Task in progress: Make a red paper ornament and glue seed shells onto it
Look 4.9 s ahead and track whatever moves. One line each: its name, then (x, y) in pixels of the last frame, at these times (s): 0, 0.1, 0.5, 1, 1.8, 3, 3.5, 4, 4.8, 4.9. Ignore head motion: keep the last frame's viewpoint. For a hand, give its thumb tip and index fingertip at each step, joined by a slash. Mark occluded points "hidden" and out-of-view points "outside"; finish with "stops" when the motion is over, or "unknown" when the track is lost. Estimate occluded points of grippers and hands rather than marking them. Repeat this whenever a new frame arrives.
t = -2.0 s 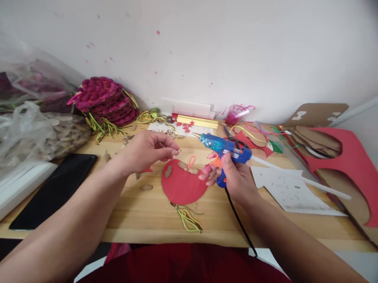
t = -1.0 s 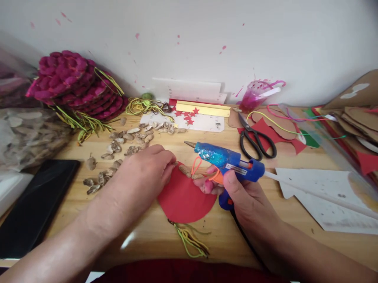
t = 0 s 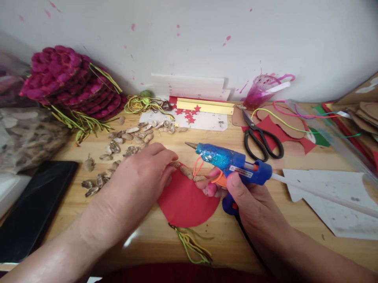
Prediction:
blue hot glue gun: (233, 164) (233, 163) (233, 163) (232, 162) (234, 162) (234, 160) (235, 161) (234, 160) (244, 153) (246, 151)
small tan seed shell: (176, 164) (176, 164) (178, 165) (177, 165) (176, 165) hidden hidden hidden (199, 175) (199, 175)
left hand: (171, 163)/(175, 165) (170, 162)/(175, 164) (170, 163)/(175, 163) (169, 163)/(175, 170) (160, 166)/(178, 161) (158, 183)/(179, 164) (157, 185)/(180, 166) (155, 184)/(180, 165) (169, 200)/(165, 169) (167, 198)/(168, 167)
right hand: (227, 173)/(213, 186) (227, 173)/(214, 187) (228, 172)/(213, 182) (228, 171)/(212, 180) (228, 169)/(212, 183) (229, 167)/(214, 182) (228, 167)/(214, 182) (229, 167)/(214, 179) (242, 160)/(220, 164) (241, 159)/(221, 163)

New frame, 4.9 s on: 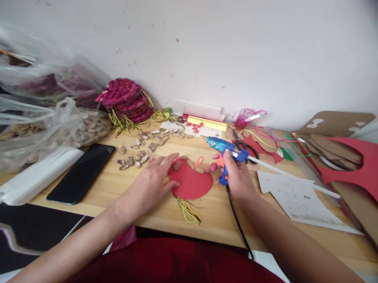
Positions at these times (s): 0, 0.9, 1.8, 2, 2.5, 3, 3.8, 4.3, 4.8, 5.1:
blue hot glue gun: (228, 149) (224, 151) (221, 153) (223, 152) (248, 145) (240, 156) (238, 156) stops
long tan seed shell: (177, 166) (177, 166) (188, 165) (189, 166) (198, 139) (193, 142) stops
left hand: (174, 178)/(179, 156) (167, 172)/(171, 160) (184, 165)/(184, 167) (184, 165)/(182, 169) (198, 144)/(192, 143) (192, 141)/(191, 142) stops
right hand: (224, 151)/(213, 158) (219, 153)/(213, 162) (218, 152)/(211, 163) (219, 151)/(212, 162) (245, 148)/(228, 158) (234, 162)/(221, 174) (231, 162)/(222, 173) stops

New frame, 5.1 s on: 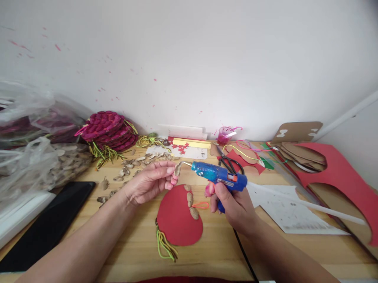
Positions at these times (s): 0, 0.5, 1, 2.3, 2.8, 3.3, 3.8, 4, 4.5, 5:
blue hot glue gun: (220, 175) (220, 175) (220, 176) (215, 183) (216, 182) (215, 170) (208, 176) stops
long tan seed shell: (178, 170) (177, 169) (176, 165) (175, 164) (174, 164) (176, 164) (181, 187) stops
left hand: (176, 171)/(178, 167) (175, 170)/(177, 167) (175, 167)/(172, 170) (174, 164)/(169, 170) (174, 165)/(169, 170) (176, 170)/(174, 167) (174, 187)/(175, 192) stops
right hand: (215, 183)/(210, 196) (214, 183)/(210, 196) (213, 184)/(207, 195) (208, 192)/(206, 203) (209, 190)/(208, 202) (212, 173)/(205, 184) (205, 178)/(196, 189) stops

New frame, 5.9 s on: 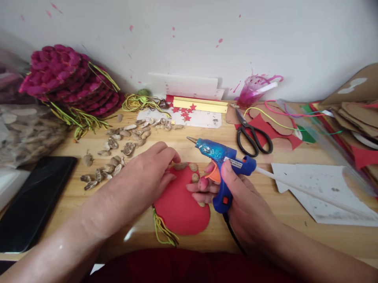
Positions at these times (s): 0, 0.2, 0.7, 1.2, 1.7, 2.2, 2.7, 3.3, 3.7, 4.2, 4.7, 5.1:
blue hot glue gun: (226, 157) (227, 157) (226, 157) (227, 157) (227, 158) (225, 156) (232, 154) (239, 151) (252, 141) (255, 140) (247, 143) (248, 142)
red paper ornament with tassel: (182, 200) (182, 200) (183, 201) (183, 206) (183, 207) (182, 207) (183, 207) (185, 207) (182, 203) (168, 188) (167, 189) (175, 183)
long tan seed shell: (181, 166) (182, 166) (184, 164) hidden hidden hidden hidden hidden (177, 209) stops
left hand: (170, 168)/(176, 167) (176, 164)/(179, 167) (179, 163)/(177, 174) (178, 166)/(179, 174) (177, 167)/(179, 173) (178, 164)/(179, 170) (161, 176)/(184, 164) (165, 179)/(185, 164) (163, 221)/(174, 208) (193, 234)/(207, 225) (171, 205)/(166, 160) (176, 202)/(179, 155)
right hand: (221, 158)/(207, 174) (222, 157)/(208, 172) (220, 159)/(207, 174) (215, 161)/(208, 171) (215, 161)/(208, 170) (219, 161)/(209, 170) (232, 157)/(216, 167) (235, 155)/(218, 163) (247, 142)/(229, 156) (255, 138)/(234, 153) (248, 142)/(229, 155) (249, 144)/(228, 156)

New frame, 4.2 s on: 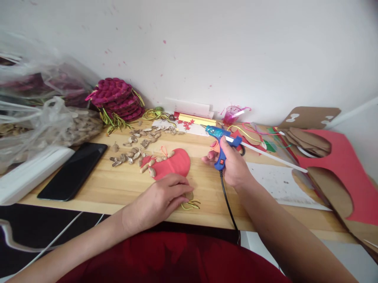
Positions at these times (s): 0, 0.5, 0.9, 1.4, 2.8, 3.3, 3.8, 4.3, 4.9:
red paper ornament with tassel: (172, 167) (172, 167) (177, 166) (192, 173) stops
left hand: (186, 195)/(196, 191) (172, 182)/(174, 147) (176, 180)/(182, 146) (170, 152)/(164, 154) (133, 118)/(133, 123) (130, 128)/(141, 125) (134, 129)/(146, 129) (149, 124)/(155, 124) (155, 126)/(157, 128)

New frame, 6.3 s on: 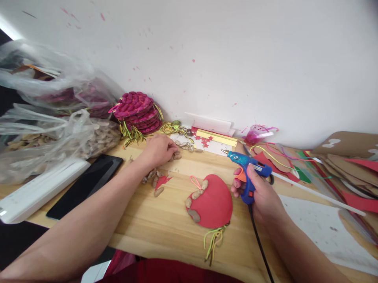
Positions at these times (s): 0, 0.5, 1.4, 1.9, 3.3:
left hand: (175, 148)/(175, 151) (176, 148)/(174, 150) (177, 142)/(179, 141) (176, 141)/(178, 141) (184, 148)/(190, 148)

